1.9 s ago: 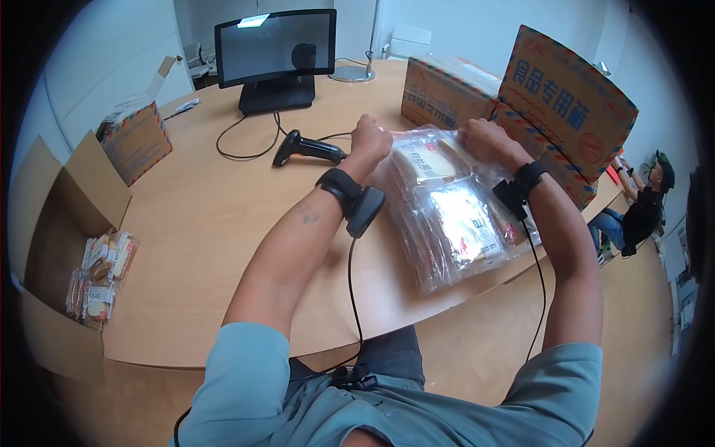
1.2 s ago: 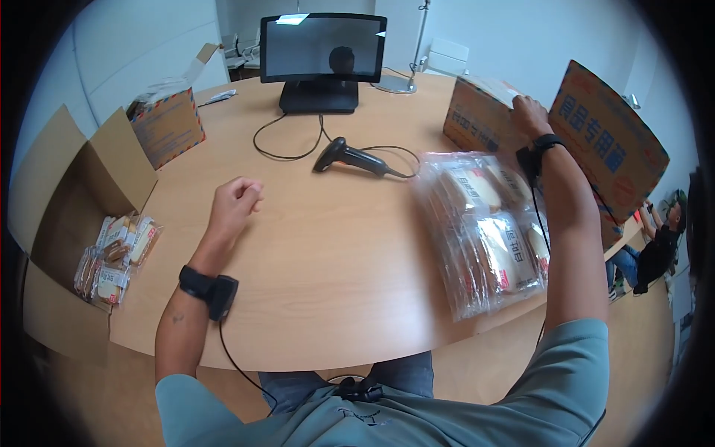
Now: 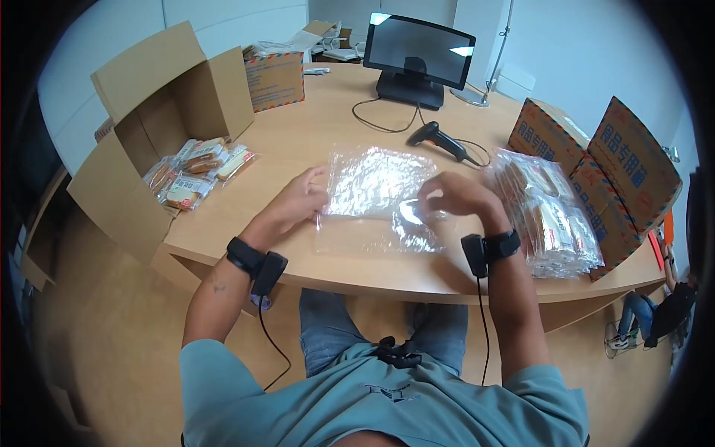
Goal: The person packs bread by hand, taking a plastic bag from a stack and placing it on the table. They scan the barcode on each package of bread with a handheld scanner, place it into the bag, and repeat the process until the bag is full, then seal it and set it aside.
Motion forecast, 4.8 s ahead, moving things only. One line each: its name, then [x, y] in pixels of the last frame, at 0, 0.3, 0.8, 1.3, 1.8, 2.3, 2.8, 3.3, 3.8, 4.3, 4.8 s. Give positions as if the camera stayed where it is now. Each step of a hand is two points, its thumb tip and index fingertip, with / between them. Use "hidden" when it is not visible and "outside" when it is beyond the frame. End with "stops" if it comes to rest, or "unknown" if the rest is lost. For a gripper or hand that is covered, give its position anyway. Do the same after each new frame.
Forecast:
black handheld barcode scanner: [436, 137] [436, 137] [436, 137] [431, 133] [432, 133] [435, 121] [425, 122] [427, 122] [444, 129] [456, 120] [456, 120]
packaged bread slice: [204, 156] [204, 156] [204, 156] [208, 155] [239, 115] [373, 145] [377, 146] [377, 145] [356, 125] [379, 132] [385, 135]
left hand: [330, 195]/[326, 171] [334, 183]/[326, 186] [363, 194]/[359, 179] [202, 165]/[212, 144] [230, 110]/[232, 117] [359, 125]/[372, 128] [366, 126]/[383, 131] [368, 124]/[385, 129] [356, 115]/[361, 115] [385, 153]/[375, 112] [345, 154]/[347, 146]
right hand: [429, 205]/[424, 203] [419, 215]/[419, 206] [411, 164]/[410, 158] [438, 134]/[444, 122] [434, 142]/[441, 128] [429, 132]/[444, 123] [421, 133]/[433, 125] [420, 135]/[432, 128] [437, 143]/[450, 137] [395, 118]/[389, 126] [405, 132]/[399, 136]

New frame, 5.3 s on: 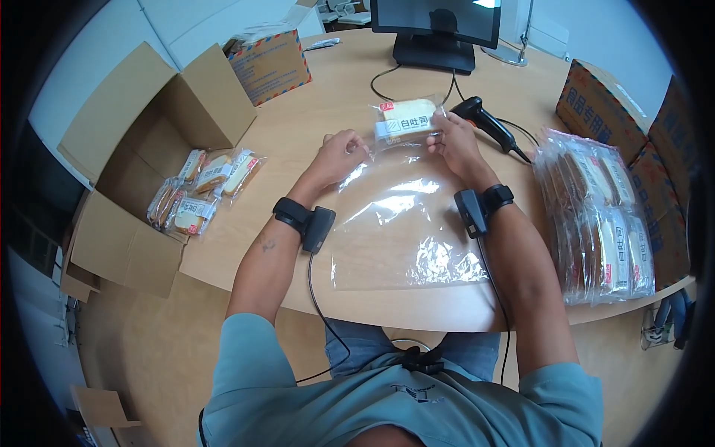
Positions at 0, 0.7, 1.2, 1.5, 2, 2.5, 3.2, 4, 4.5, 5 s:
clear zip bag with red seal: [404, 212] [414, 213] [419, 213] [409, 218] [409, 220] [406, 219] stops
black handheld barcode scanner: [481, 118] [481, 118] [481, 118] [481, 118] [481, 118] [481, 118] [475, 116] [488, 105] [463, 86] [449, 89]
packaged bread slice: [408, 121] [409, 85] [394, 123] [378, 165] [366, 208] stops
packaged bread slice: [240, 173] [240, 173] [240, 173] [240, 173] [240, 173] [240, 173] [267, 163] [304, 103] [387, 116] [389, 115]
left hand: [366, 153]/[362, 151] [355, 144]/[360, 141] [357, 145]/[361, 141] [358, 142]/[360, 136] [350, 140]/[351, 131] [347, 140]/[346, 130] [288, 175]/[282, 158] [291, 109]/[296, 88] [369, 102]/[391, 98] [371, 94]/[394, 94]
right hand: [437, 114]/[427, 117] [442, 89]/[434, 80] [423, 103]/[417, 103] [392, 138]/[386, 140] [357, 118]/[364, 145] [374, 112]/[375, 109] [475, 114]/[486, 105] [475, 113]/[493, 107] [444, 103]/[459, 84] [439, 108]/[452, 86]

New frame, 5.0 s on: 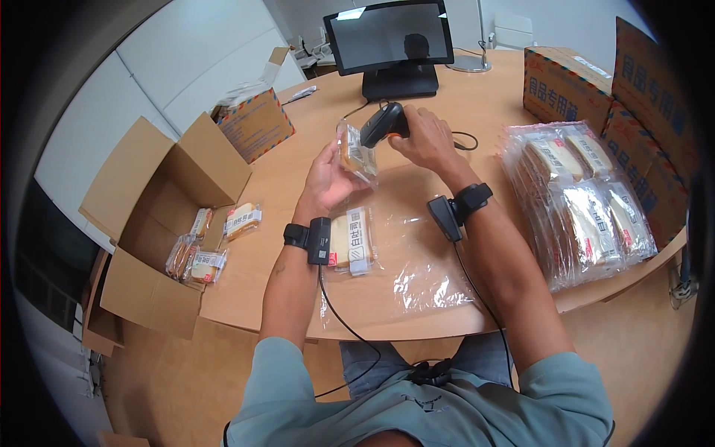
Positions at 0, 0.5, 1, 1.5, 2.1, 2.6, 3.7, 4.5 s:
black handheld barcode scanner: [391, 122] [439, 124] [428, 132] [428, 132] [428, 132] hidden [430, 134] [432, 116]
packaged bread slice: [357, 154] [361, 151] [359, 135] [387, 106] [349, 142] [396, 184] [416, 218] [416, 218]
packaged bread slice: [242, 220] [242, 220] [242, 220] [242, 220] [242, 220] [242, 220] [248, 216] [279, 163]
left hand: [336, 140]/[356, 135] [341, 166]/[351, 125] [369, 168]/[347, 112] [339, 178]/[347, 135] [340, 183]/[345, 181] [339, 182]/[342, 180] [251, 210]/[244, 191] [264, 160]/[290, 152]
right hand: [395, 138]/[404, 115] [446, 144]/[453, 128] [374, 111]/[388, 115] [415, 96]/[412, 92] [368, 121]/[365, 121] [400, 154]/[406, 158] [447, 124]/[450, 109] [433, 128]/[446, 121]

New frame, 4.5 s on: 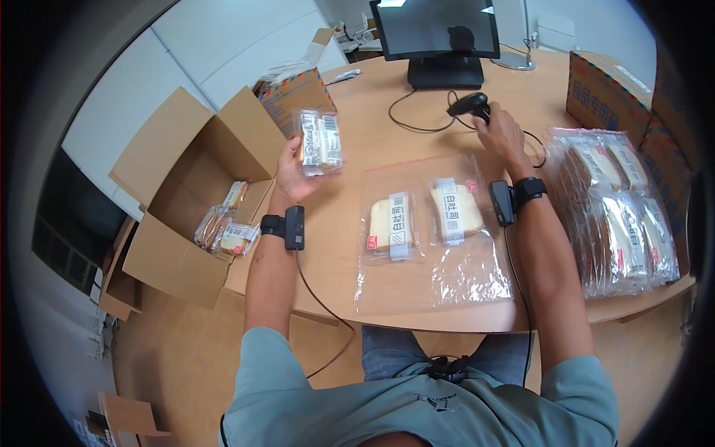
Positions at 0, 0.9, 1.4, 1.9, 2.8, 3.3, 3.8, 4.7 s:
black handheld barcode scanner: [476, 107] [444, 109] [471, 126] [444, 136] [444, 136] [444, 136] [444, 136] [460, 130]
packaged bread slice: [391, 226] [391, 226] [391, 226] [391, 226] [391, 226] [392, 251] [391, 268] [388, 269]
packaged bread slice: [320, 142] [393, 139] [365, 139] [375, 137] [391, 153] [385, 190] [382, 204] [384, 203]
packaged bread slice: [237, 239] [237, 239] [237, 239] [237, 239] [237, 239] [237, 239] [237, 239] [279, 220]
left hand: [304, 137]/[331, 131] [368, 124]/[402, 126] [357, 134]/[370, 131] [388, 154]/[355, 118] [369, 171]/[373, 169] [365, 170]/[365, 162] [364, 170]/[365, 162] [286, 216]/[280, 209]
right hand: [476, 119]/[489, 114] [444, 128]/[459, 105] [475, 138]/[483, 128] [412, 103]/[421, 107] [402, 132]/[401, 131] [388, 162]/[389, 162] [372, 155]/[385, 166] [473, 120]/[477, 112]

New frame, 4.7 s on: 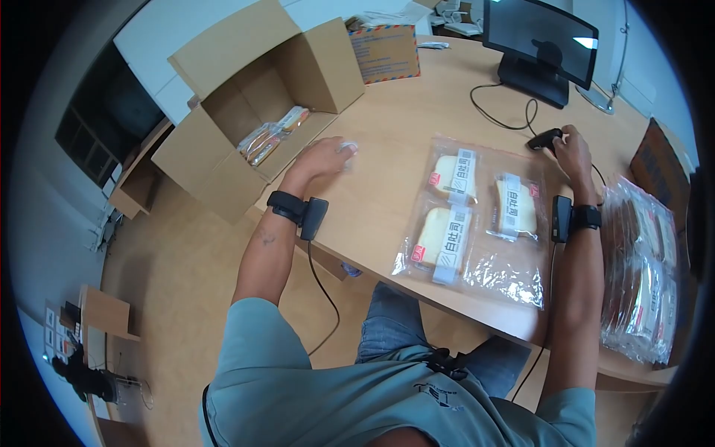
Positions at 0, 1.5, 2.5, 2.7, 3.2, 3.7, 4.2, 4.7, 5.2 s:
black handheld barcode scanner: [552, 141] [537, 106] [567, 142] stops
packaged bread slice: [515, 207] [515, 207] [515, 207] [515, 207] [515, 207] [511, 228] [504, 253] [505, 259] [505, 259]
packaged bread slice: [341, 154] [494, 119] [508, 108] [519, 93] [496, 112] [517, 158] [514, 186] stops
left hand: [350, 153]/[343, 143] [476, 91]/[504, 106] [515, 138]/[494, 84] [490, 113]/[475, 85] [479, 141]/[477, 142] [481, 134]/[481, 136] [479, 137]/[477, 137] [486, 145]/[483, 140] [502, 255]/[516, 230]
right hand: [559, 137]/[564, 132] [524, 125]/[538, 109] [526, 92]/[524, 103] [540, 92]/[535, 96] [516, 101]/[511, 106] [531, 139]/[529, 143] [504, 140]/[512, 155] [522, 164]/[522, 163] [514, 160]/[514, 164]

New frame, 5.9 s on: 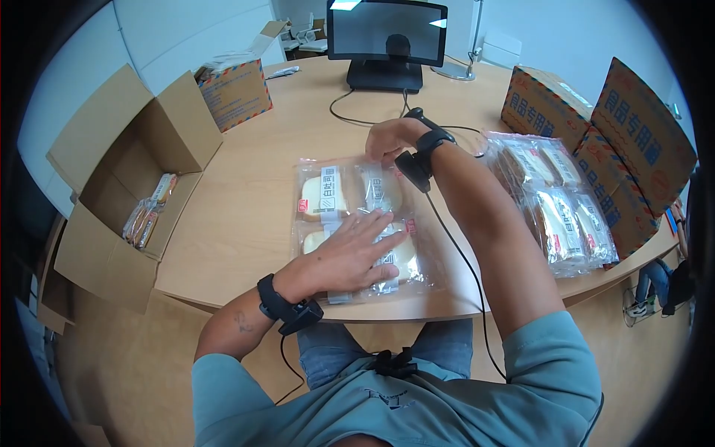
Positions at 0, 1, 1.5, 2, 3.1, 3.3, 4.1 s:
clear zip bag with red seal: [360, 226] [363, 228] [361, 228] [359, 221] [619, 194] [574, 192] [583, 203]
packaged bread slice: [326, 257] [326, 257] [327, 258] [325, 256] [615, 258] [573, 230] [579, 224]
packaged bread slice: [393, 257] [393, 257] [391, 249] [388, 249] [647, 240] [608, 229] [611, 220]
packaged bread slice: [322, 192] [322, 192] [322, 193] [323, 187] [602, 127] [554, 142] [551, 161]
packaged bread slice: [379, 188] [379, 188] [381, 181] [381, 177] [637, 132] [588, 147] [578, 162]
left hand: [392, 270]/[401, 231] [383, 251]/[382, 217] [301, 163]/[295, 174] [303, 161]/[302, 165] [548, 45]/[546, 51] [523, 103]/[523, 107] [571, 191]/[567, 148]
right hand: [377, 155]/[376, 162] [381, 155]/[383, 153] [398, 153]/[410, 159] [401, 148]/[402, 152] [636, 85]/[630, 87] [587, 119]/[587, 122] [573, 163]/[568, 146]

